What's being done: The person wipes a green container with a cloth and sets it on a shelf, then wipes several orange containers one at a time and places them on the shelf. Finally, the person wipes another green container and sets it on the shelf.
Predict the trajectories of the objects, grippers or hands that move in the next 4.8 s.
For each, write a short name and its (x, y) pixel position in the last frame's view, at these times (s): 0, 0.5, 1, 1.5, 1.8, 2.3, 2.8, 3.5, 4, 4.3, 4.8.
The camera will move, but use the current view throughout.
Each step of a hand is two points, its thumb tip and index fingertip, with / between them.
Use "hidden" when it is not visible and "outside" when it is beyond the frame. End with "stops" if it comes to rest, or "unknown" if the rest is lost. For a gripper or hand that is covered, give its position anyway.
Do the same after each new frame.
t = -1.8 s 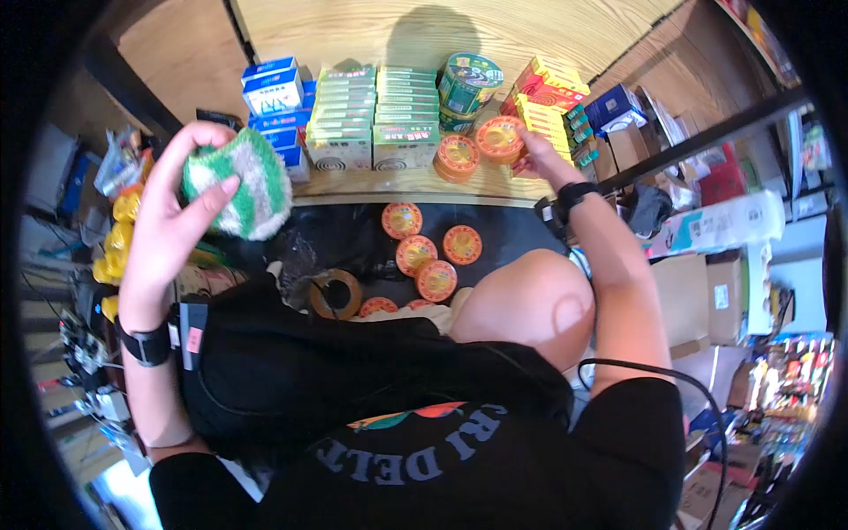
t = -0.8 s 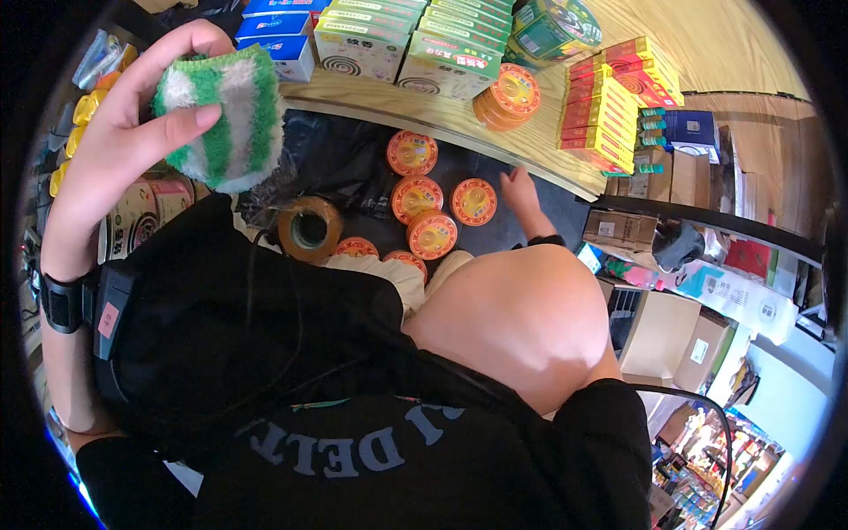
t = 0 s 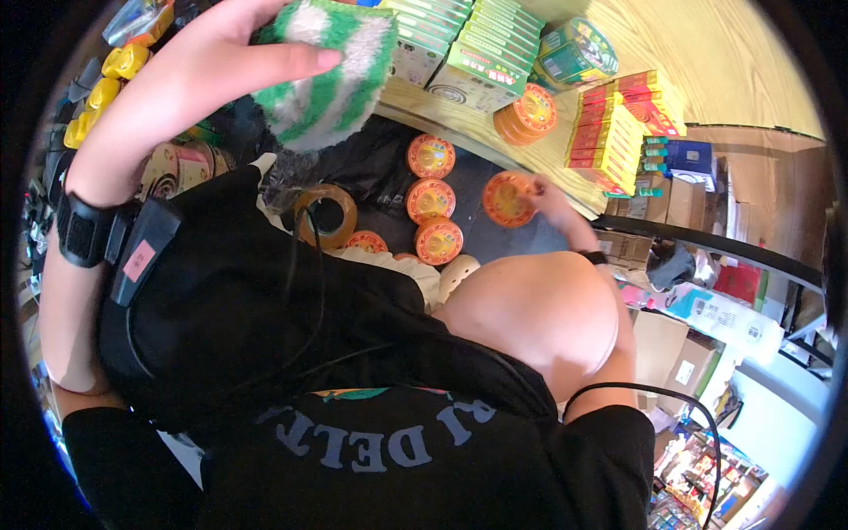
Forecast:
green and white striped cloth: (325, 77) (321, 68) (304, 8) (350, 76) (383, 214) outside (345, 176) (357, 103) (353, 105) (332, 43) (337, 54)
round orange container: (510, 199) (427, 155) (461, 188) (584, 86) (443, 84) (467, 77) (556, 25) (491, 15) (488, 20) (647, 85) (578, 160)
left hand: (337, 67)/(376, 13) (344, 21)/(385, 7) outside outside (374, 46)/(434, 54) outside (366, 159)/(386, 128) (360, 31)/(390, 19) (312, 14)/(349, 24) outside outside
right hand: (519, 198)/(524, 187) (512, 66)/outside (468, 145)/(464, 37) (641, 60)/(581, 12) (534, 36)/(483, 4) (527, 55)/(523, 38) (612, 62)/(581, 36) (513, 81)/(500, 48) (529, 64)/(524, 23) (657, 110)/(647, 63) (588, 174)/(576, 170)

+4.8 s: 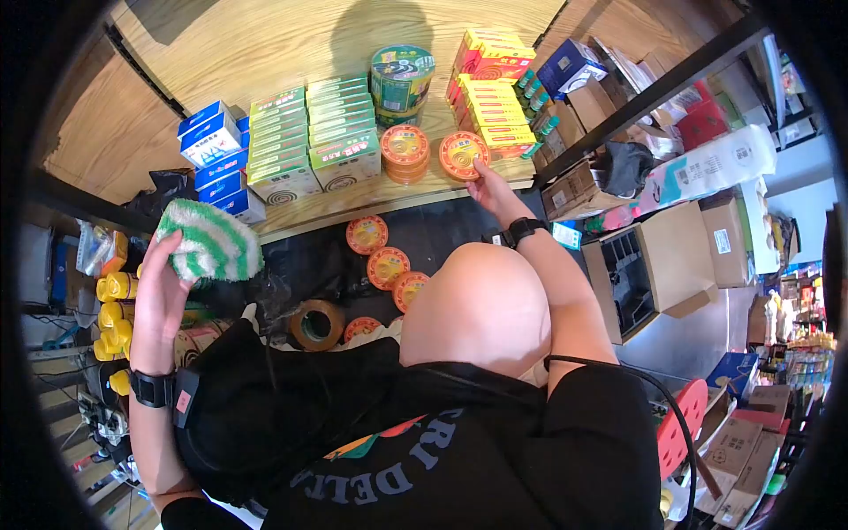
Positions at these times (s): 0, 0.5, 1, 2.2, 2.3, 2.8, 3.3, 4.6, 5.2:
green and white striped cloth: (212, 242) (220, 244) (228, 245) (239, 241) (240, 239) (236, 234) (238, 236) (185, 199) (214, 233)
round orange container: (462, 155) (450, 162) (448, 156) stops
round orange container: (388, 268) (388, 268) (388, 268) (388, 268) (388, 268) (388, 268) (365, 249) (241, 217) (242, 192)
right hand: (477, 159)/(469, 163) (455, 163)/(448, 166) (447, 167)/(450, 161) (526, 133)/(524, 137) (526, 135)/(524, 138) (408, 249)/(412, 241) (376, 243)/(373, 225) (251, 178)/(260, 187) (276, 147)/(271, 142)

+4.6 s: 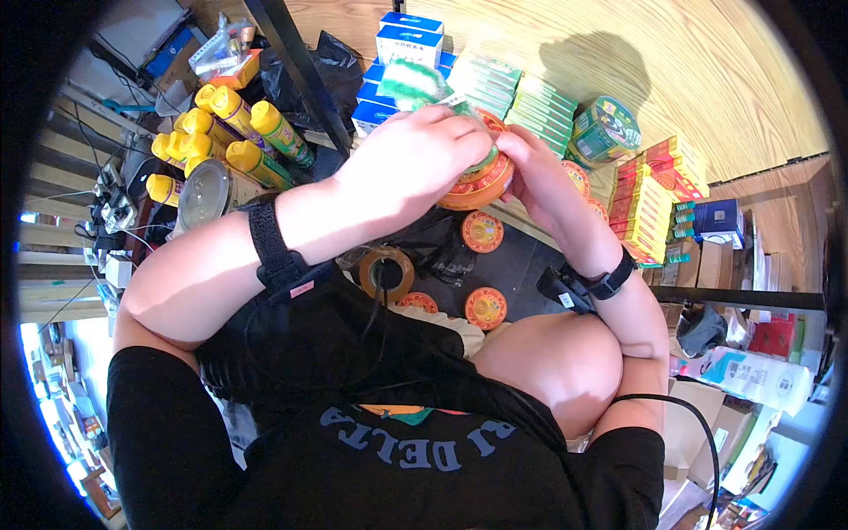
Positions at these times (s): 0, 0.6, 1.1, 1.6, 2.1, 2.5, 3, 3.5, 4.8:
green and white striped cloth: (421, 90) (418, 145) (430, 133) (431, 134) (424, 134) (426, 138) (427, 139) (428, 142) (426, 150)
round orange container: (574, 179) (574, 179) (574, 179) (574, 179) (574, 179) (574, 179) (566, 193) (571, 184) (559, 188)
round orange container: (474, 162) (480, 137) (615, 207) (596, 219) (585, 217) (596, 219) stops
left hand: (449, 166)/(470, 151) (432, 108)/(437, 102) (421, 97)/(430, 91) (421, 103)/(428, 95) (415, 104)/(422, 97) (418, 107)/(424, 100) (420, 109)/(426, 103) (424, 113)/(429, 104) (429, 122)/(436, 115)
right hand: (494, 130)/(483, 141) (528, 123)/(513, 110) (628, 184)/(628, 182) (600, 207)/(607, 186) (580, 226)/(588, 201) (493, 306)/(488, 281) (554, 209)/(582, 192) (564, 206)/(567, 180) (490, 315)/(494, 288)

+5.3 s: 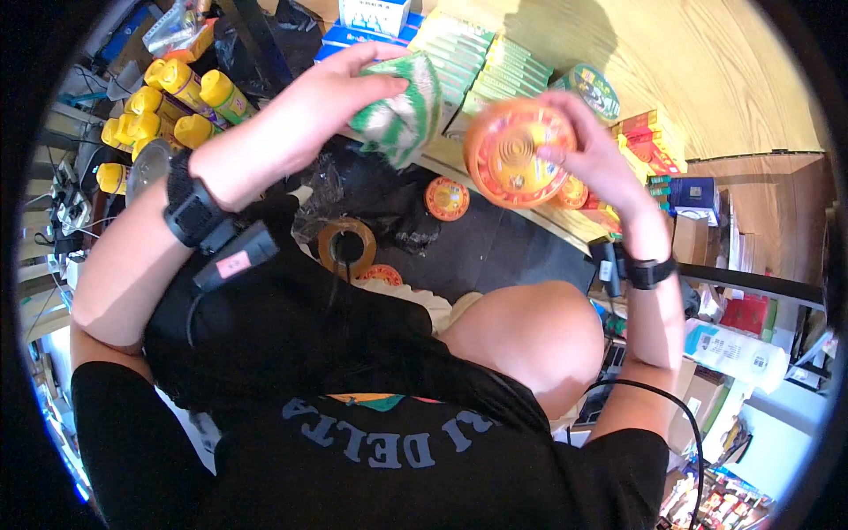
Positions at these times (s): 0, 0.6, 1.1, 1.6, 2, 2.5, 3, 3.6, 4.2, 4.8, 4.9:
green and white striped cloth: (400, 106) (382, 84) (356, 61) (326, 5) (340, 41) (373, 144) (370, 150) (350, 145) (347, 141) (357, 144) (358, 147)
round orange container: (519, 154) hidden outside (177, 119) (469, 66) (476, 108) (558, 165) (550, 144) stops
left hand: (407, 85)/(413, 65) (364, 41)/(392, 35) (288, 3)/outside (303, 21)/(357, 2) (299, 5)/outside (374, 129)/(411, 95) (368, 130)/(399, 103) (349, 129)/(378, 102) (348, 124)/(372, 102) (359, 125)/(379, 110) (361, 128)/(381, 113)
right hand: (533, 149)/(536, 100) outside (501, 43)/outside (444, 36)/(436, 7) (550, 26)/(527, 21) (516, 63)/(518, 44) (580, 144)/(577, 144) (554, 154)/(566, 153) (477, 218)/(472, 209) (452, 212)/(469, 194) (450, 212)/(465, 194)

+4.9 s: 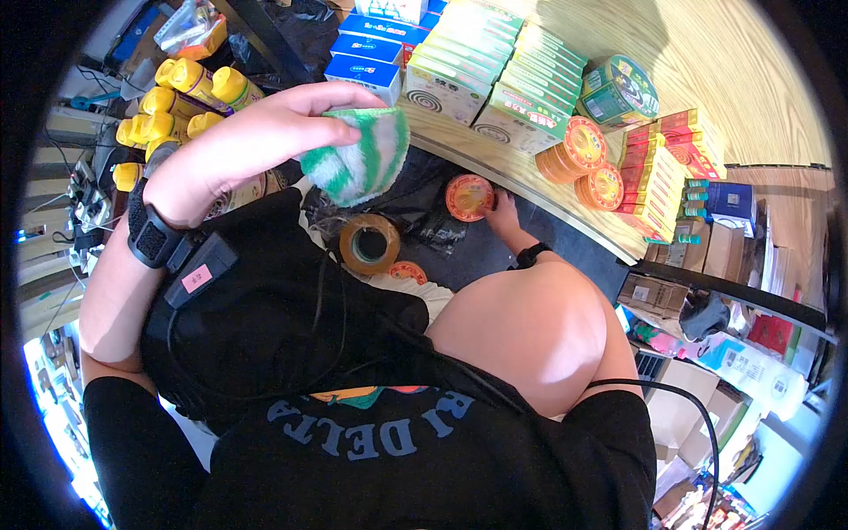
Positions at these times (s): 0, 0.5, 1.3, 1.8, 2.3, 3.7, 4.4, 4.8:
green and white striped cloth: (359, 155) (351, 132) (312, 69) (317, 33) (333, 105) (351, 98) (293, 159) (250, 170)
round orange container: (469, 197) (486, 167) (440, 60) (378, 174) (478, 61) (616, 184) stops
left hand: (359, 135)/(386, 114) (353, 123)/(382, 98) (295, 39)/(332, 14) (291, 33)/outside (284, 65)/(353, 21) (290, 53)/(356, 21) (226, 85)/(293, 50) (166, 102)/(219, 70)
right hand: (478, 209)/(495, 190) (511, 166)/(510, 136) (580, 59)/(551, 4) (430, 164)/(441, 68) (556, 69)/(523, 31) (629, 186)/(640, 177) (528, 202)/(534, 200) (398, 352)/(393, 345)

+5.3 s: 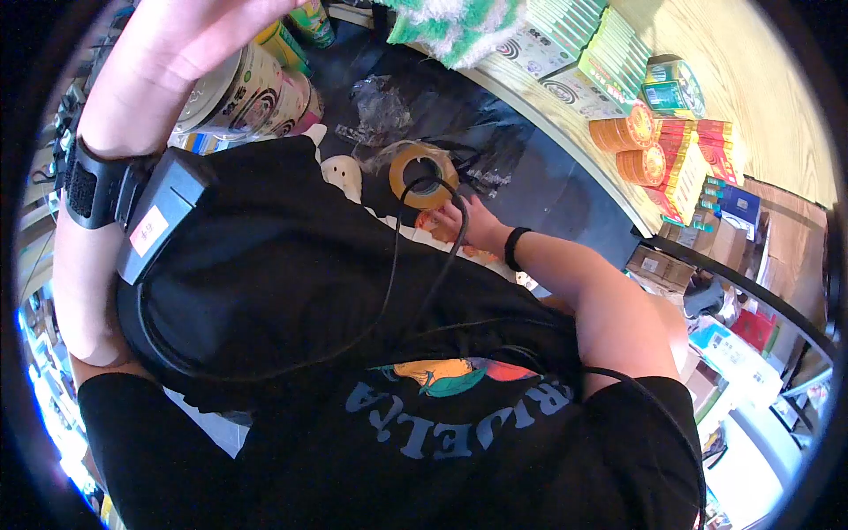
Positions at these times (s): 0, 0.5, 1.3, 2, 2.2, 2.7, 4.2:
green and white striped cloth: (453, 25) outside (643, 43) (736, 77) (715, 59) (630, 111) (621, 80)
round orange container: (436, 225) (425, 225) (764, 149) (739, 202) (725, 167) (754, 134) (739, 136)
left hand: outside outside outside/(663, 3) (729, 82)/(744, 62) (712, 67)/(722, 42) (659, 53)/(662, 53) (660, 28)/(648, 26)
right hand: (458, 237)/(433, 208) (437, 239)/(418, 217) (682, 212)/(780, 104) (753, 181)/(673, 156) (744, 165)/(674, 137) (676, 164)/(757, 103) (760, 171)/(739, 92)

